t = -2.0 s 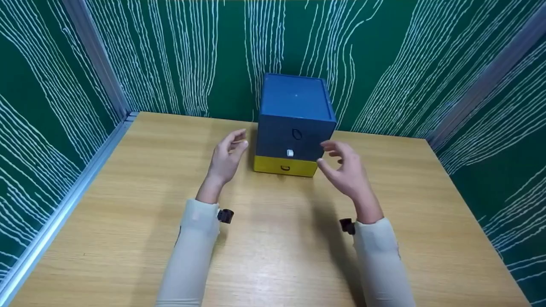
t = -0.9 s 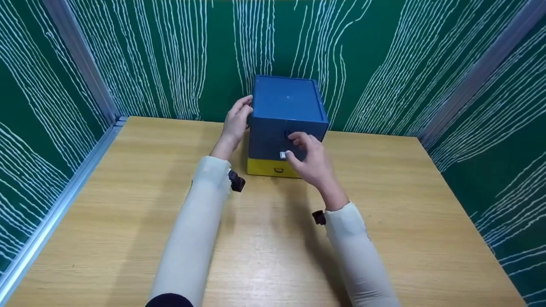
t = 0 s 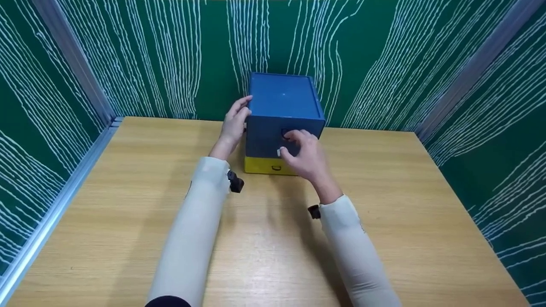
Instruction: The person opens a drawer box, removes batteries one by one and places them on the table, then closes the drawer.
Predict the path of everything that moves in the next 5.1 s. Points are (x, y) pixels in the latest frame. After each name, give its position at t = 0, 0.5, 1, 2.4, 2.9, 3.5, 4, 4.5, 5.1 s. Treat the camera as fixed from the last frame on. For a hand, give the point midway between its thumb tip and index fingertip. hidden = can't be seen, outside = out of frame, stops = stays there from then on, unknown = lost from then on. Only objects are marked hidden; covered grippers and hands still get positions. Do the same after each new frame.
blue drawer with loop handle: (283, 131) (284, 132) (284, 134) (287, 144) (288, 147) (287, 151) (287, 153) (288, 156) (288, 158)
right hand: (294, 141) (296, 138) (298, 143) (301, 161) (301, 166) (301, 169) (300, 170) (302, 174) (302, 177)

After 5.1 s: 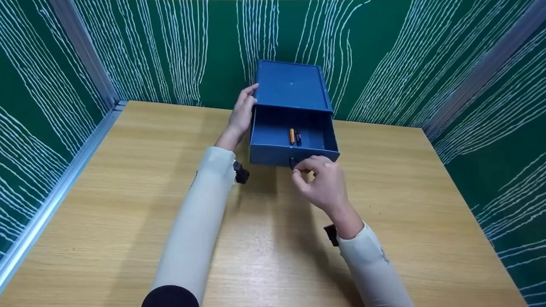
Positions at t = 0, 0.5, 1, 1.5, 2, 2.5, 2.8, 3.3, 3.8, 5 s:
black battery: (299, 139) (299, 139) (299, 139) (299, 139) (299, 139) (299, 139) (299, 139) (299, 139) (290, 145) (293, 142)
right hand: (306, 169) (305, 171) (305, 176) (304, 176) (315, 163) (317, 131) (311, 135) (307, 139) stops

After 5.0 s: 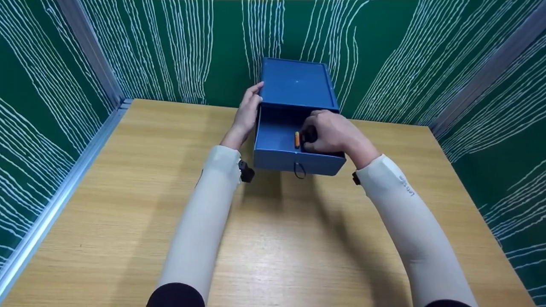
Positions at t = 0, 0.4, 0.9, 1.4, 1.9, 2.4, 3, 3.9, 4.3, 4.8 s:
black battery: (303, 140) (308, 134) (314, 126) (324, 121) (329, 120) (336, 121) (344, 123) (349, 132) (348, 136) (347, 139)
right hand: (315, 137) (318, 132) (324, 125) (333, 120) (339, 119) (345, 120) (353, 122) (359, 132) (358, 136) (357, 139)

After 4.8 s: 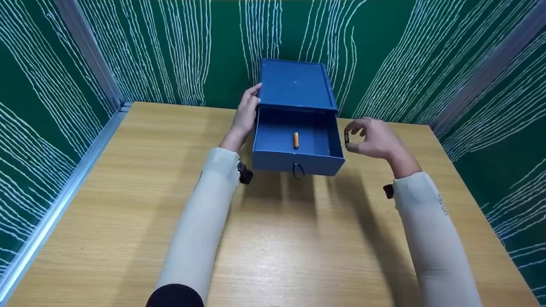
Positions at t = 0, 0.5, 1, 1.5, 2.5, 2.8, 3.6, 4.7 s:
black battery: (346, 138) (348, 143) (347, 147) (348, 150) (346, 154) (346, 156) (346, 162) (347, 167)
right hand: (357, 138) (359, 142) (358, 147) (358, 150) (356, 155) (355, 156) (356, 162) (357, 169)

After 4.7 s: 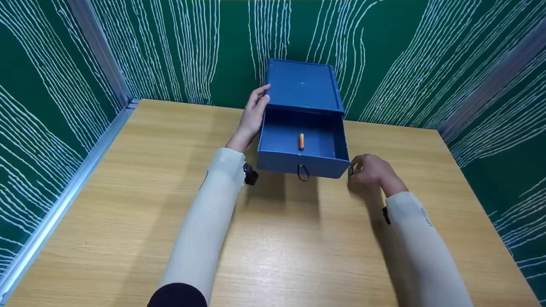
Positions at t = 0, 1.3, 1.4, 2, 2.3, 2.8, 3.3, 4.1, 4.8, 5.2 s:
right hand: (362, 172) (359, 174) (359, 173) (362, 166) (361, 163) (365, 157) (366, 151) (368, 146) stops

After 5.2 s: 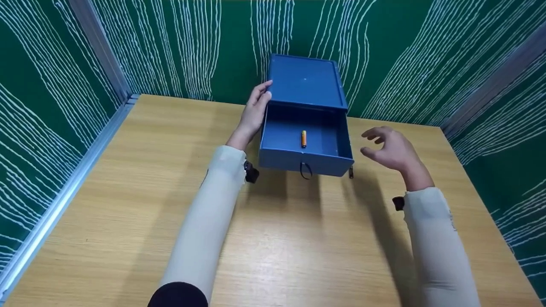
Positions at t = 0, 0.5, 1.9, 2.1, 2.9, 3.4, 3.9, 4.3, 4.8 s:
right hand: (372, 141) (374, 137) (371, 125) (370, 124) (361, 122) (346, 119) (329, 125) (319, 132) (316, 134)

